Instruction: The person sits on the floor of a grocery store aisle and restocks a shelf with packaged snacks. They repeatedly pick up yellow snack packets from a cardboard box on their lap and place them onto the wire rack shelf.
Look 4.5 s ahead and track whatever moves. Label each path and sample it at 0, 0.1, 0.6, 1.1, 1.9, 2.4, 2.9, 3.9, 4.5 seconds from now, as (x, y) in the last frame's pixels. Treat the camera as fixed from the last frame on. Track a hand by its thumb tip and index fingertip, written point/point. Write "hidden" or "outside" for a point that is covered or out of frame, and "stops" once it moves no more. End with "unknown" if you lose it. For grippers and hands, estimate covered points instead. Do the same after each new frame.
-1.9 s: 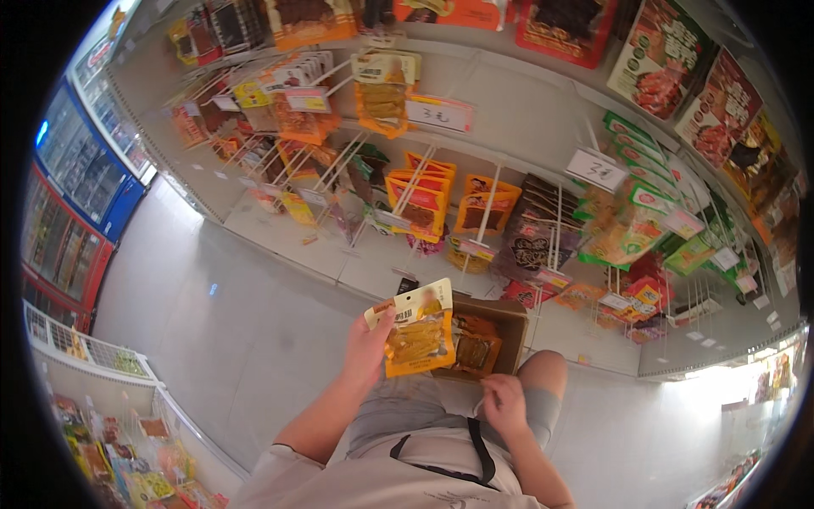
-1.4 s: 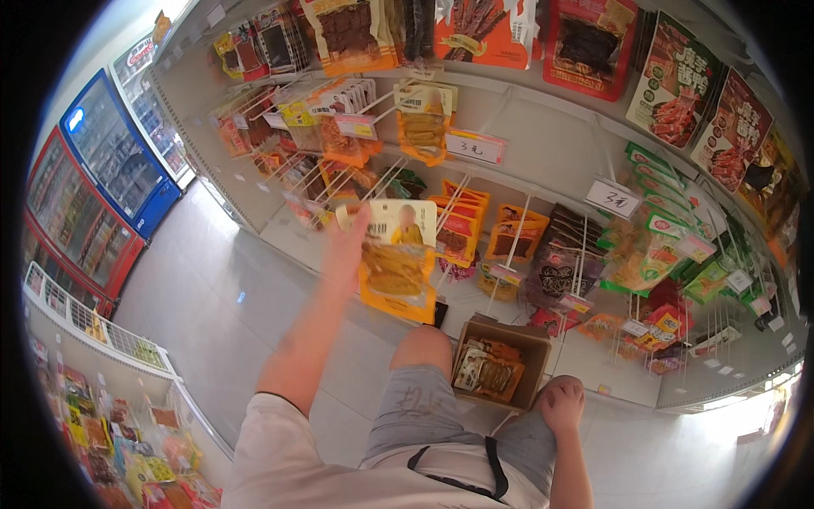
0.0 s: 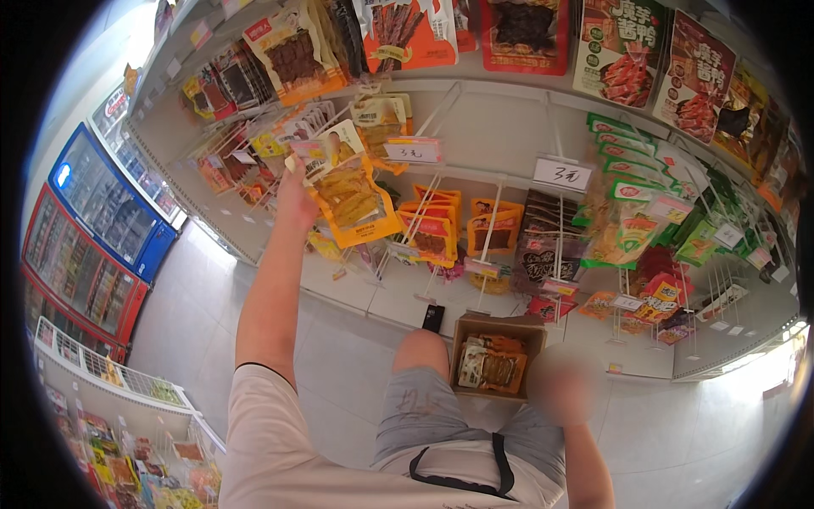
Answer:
yellow snack packet with cream header: (346, 187) (349, 185) (355, 186) (352, 188) (342, 188) (336, 195) (356, 180) (379, 147) (379, 147)
left hand: (298, 157)/(302, 151) (299, 157)/(303, 150) (307, 158)/(306, 155) (309, 153)/(306, 147) (304, 149)/(304, 152) (301, 153)/(302, 153) (316, 146)/(311, 148) (426, 354)/(425, 334) (443, 342)/(440, 337)
right hand: (552, 380)/(560, 369) (551, 380)/(560, 369) (551, 380)/(561, 367) (551, 380)/(560, 370) (553, 380)/(561, 368) (553, 379)/(559, 370) (553, 379)/(558, 373) (535, 378)/(537, 370) (492, 376)/(500, 357)

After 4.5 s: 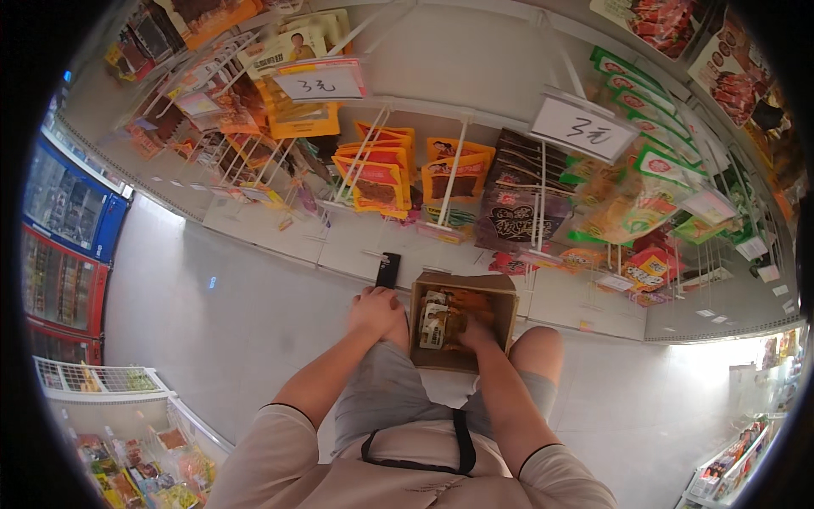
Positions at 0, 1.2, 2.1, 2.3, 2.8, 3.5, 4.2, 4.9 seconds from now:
yellow snack packet with cream header: (445, 327) (462, 333) (320, 248) (286, 203) (294, 172) (287, 149) (245, 155) (253, 135)
left hand: (397, 305)/(394, 298) (410, 307)/(408, 307) (287, 253)/(286, 240) (257, 212)/(253, 196) (260, 158)/(261, 149) (252, 127)/(250, 118) (197, 118)/(200, 107) (203, 110)/(202, 100)
right hand: (455, 334)/(463, 312) (479, 346)/(472, 340) (506, 349)/(508, 345) (496, 350)/(498, 347) stops

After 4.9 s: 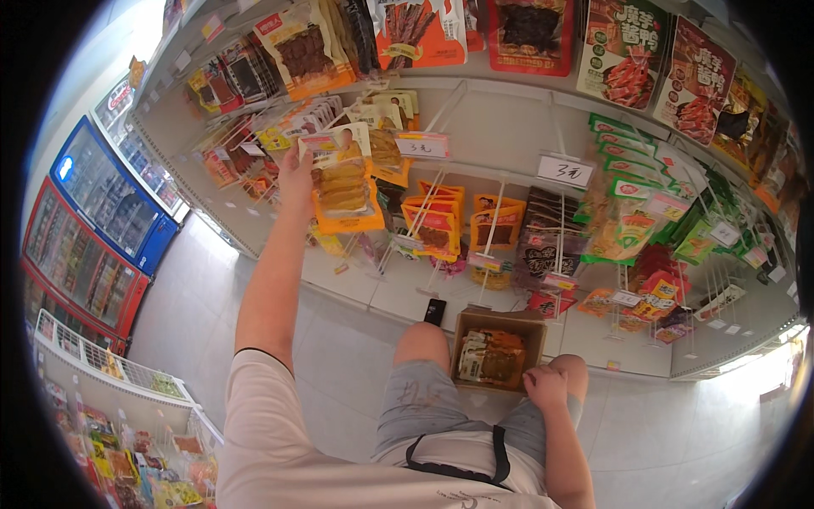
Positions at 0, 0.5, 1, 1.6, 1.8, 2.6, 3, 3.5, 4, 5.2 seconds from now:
yellow snack packet with cream header: (341, 179) (346, 178) (335, 183) (363, 166) (379, 150) stops
yellow snack packet with cream header: hidden hidden hidden hidden hidden (483, 359) (480, 366) (485, 355) (501, 371) (353, 194)
left hand: (308, 151)/(303, 143) (313, 154)/(317, 149) (299, 147)/(305, 148) (328, 146)/(325, 147) (363, 147)/(341, 137) (436, 359)/(438, 341) (435, 348)/(441, 343) (437, 342)/(441, 340) (470, 355)/(476, 345) (333, 150)/(306, 160)
right hand: (528, 376)/(529, 376) (528, 376)/(530, 375) (527, 376)/(530, 376) (527, 377)/(530, 375) (527, 378)/(531, 376) (493, 365)/(494, 352) (490, 362)/(495, 351) (500, 362)/(503, 359) (521, 385)/(523, 383) (544, 373)/(548, 371)

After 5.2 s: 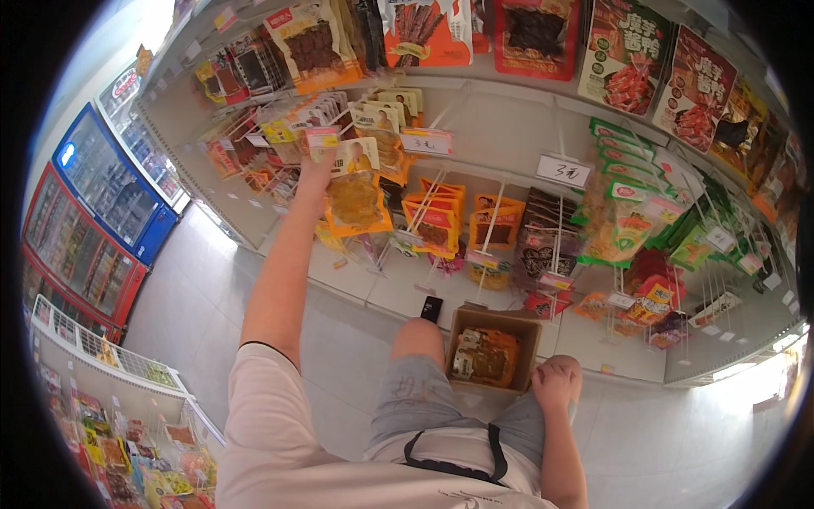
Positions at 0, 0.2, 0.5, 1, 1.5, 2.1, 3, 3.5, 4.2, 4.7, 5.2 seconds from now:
yellow snack packet with cream header: (352, 188) (346, 187) (343, 178) (348, 174) (365, 164) (371, 145) stops
yellow snack packet with cream header: hidden hidden hidden hidden hidden hidden hidden hidden (493, 346) (514, 358) (496, 362)
left hand: (334, 144)/(307, 153) (316, 139)/(301, 151) (322, 135)/(307, 139) (326, 140)/(310, 140) (338, 141)/(330, 139) (393, 260)/(389, 242) (427, 341)/(430, 339) (429, 338)/(431, 338) (428, 335)/(431, 334) (480, 350)/(481, 336) (491, 339)/(491, 329)
right hand: (536, 373)/(540, 371) (535, 372)/(539, 370) (535, 372)/(538, 370) (538, 370)/(542, 368) (537, 372)/(540, 370) (535, 376)/(538, 372) (482, 364)/(486, 350) (485, 368)/(487, 366) (511, 342)/(515, 347) (535, 358)/(532, 351) (520, 356)/(514, 352)

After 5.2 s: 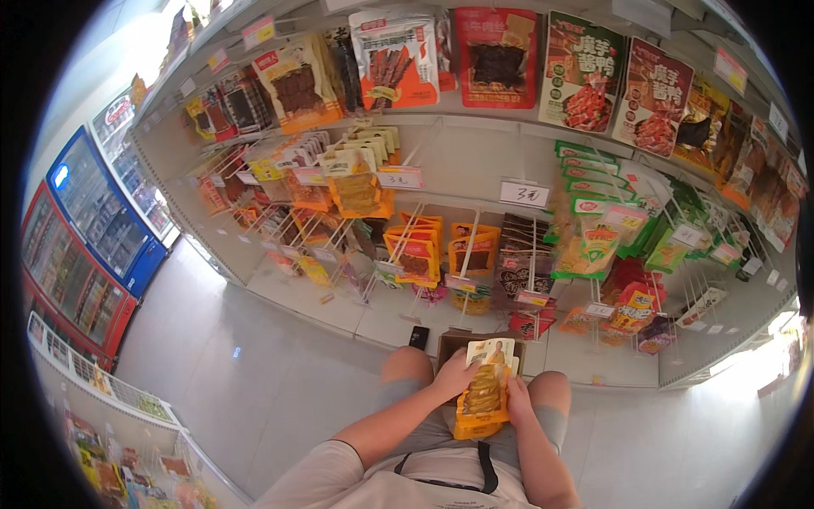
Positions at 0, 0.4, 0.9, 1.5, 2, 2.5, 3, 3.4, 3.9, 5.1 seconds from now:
yellow snack packet with cream header: (486, 382) (408, 323) (335, 245) (337, 229) (330, 224) (346, 212) (363, 187) (367, 170) (350, 167) (371, 179)
yellow snack packet with cream header: (478, 414) (491, 389) (484, 390) (483, 393) (481, 393) (481, 394) (483, 394) (483, 395) (474, 391) (467, 395)
left hand: (479, 360)/(478, 350) (389, 296)/(388, 293) (331, 206)/(318, 186) (317, 187)/(306, 172) (307, 181)/(291, 169) (318, 181)/(295, 173) (355, 185)/(325, 182) (375, 185)/(358, 162) (377, 190)/(361, 162) (465, 371)/(459, 361)
right hand: (509, 375)/(504, 371) (509, 376)/(508, 371) (502, 378)/(502, 373) (499, 379)/(498, 372) (498, 379)/(498, 373) (497, 380)/(497, 372) (499, 381)/(498, 374) (499, 381)/(499, 376) (497, 380)/(497, 373) (486, 389)/(486, 379)

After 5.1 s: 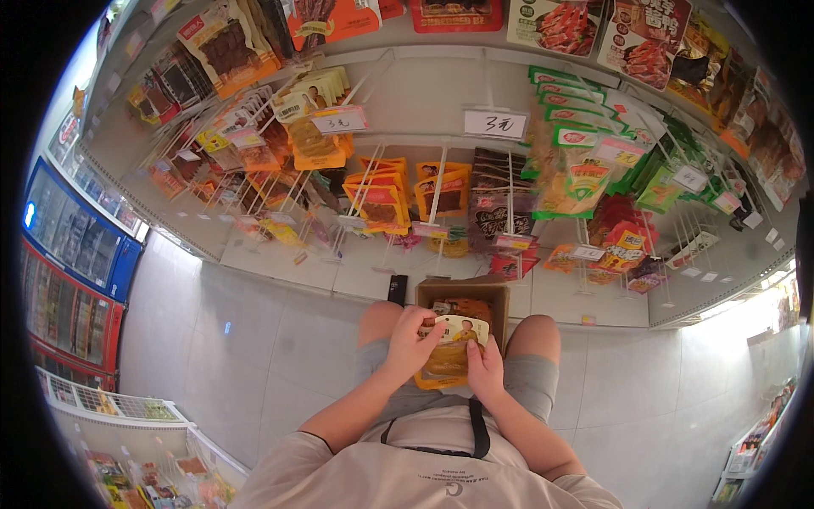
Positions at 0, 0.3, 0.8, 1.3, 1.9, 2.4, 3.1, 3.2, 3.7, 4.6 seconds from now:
yellow snack packet with cream header: (449, 352) (455, 354) (325, 257) (299, 192) (306, 184) (288, 173) (294, 164) (290, 159) (302, 157) (297, 159)
left hand: (443, 328)/(435, 318) (446, 334)/(436, 331) (297, 243)/(286, 240) (265, 158)/(265, 159) (264, 148)/(264, 149) (250, 146)/(248, 149) (260, 131)/(251, 132) (257, 132)/(249, 133) (262, 124)/(247, 130) (244, 132)/(250, 130)
right hand: (469, 343)/(469, 332) (472, 344)/(470, 333) (523, 332)/(523, 329) (525, 326)/(526, 327) stops

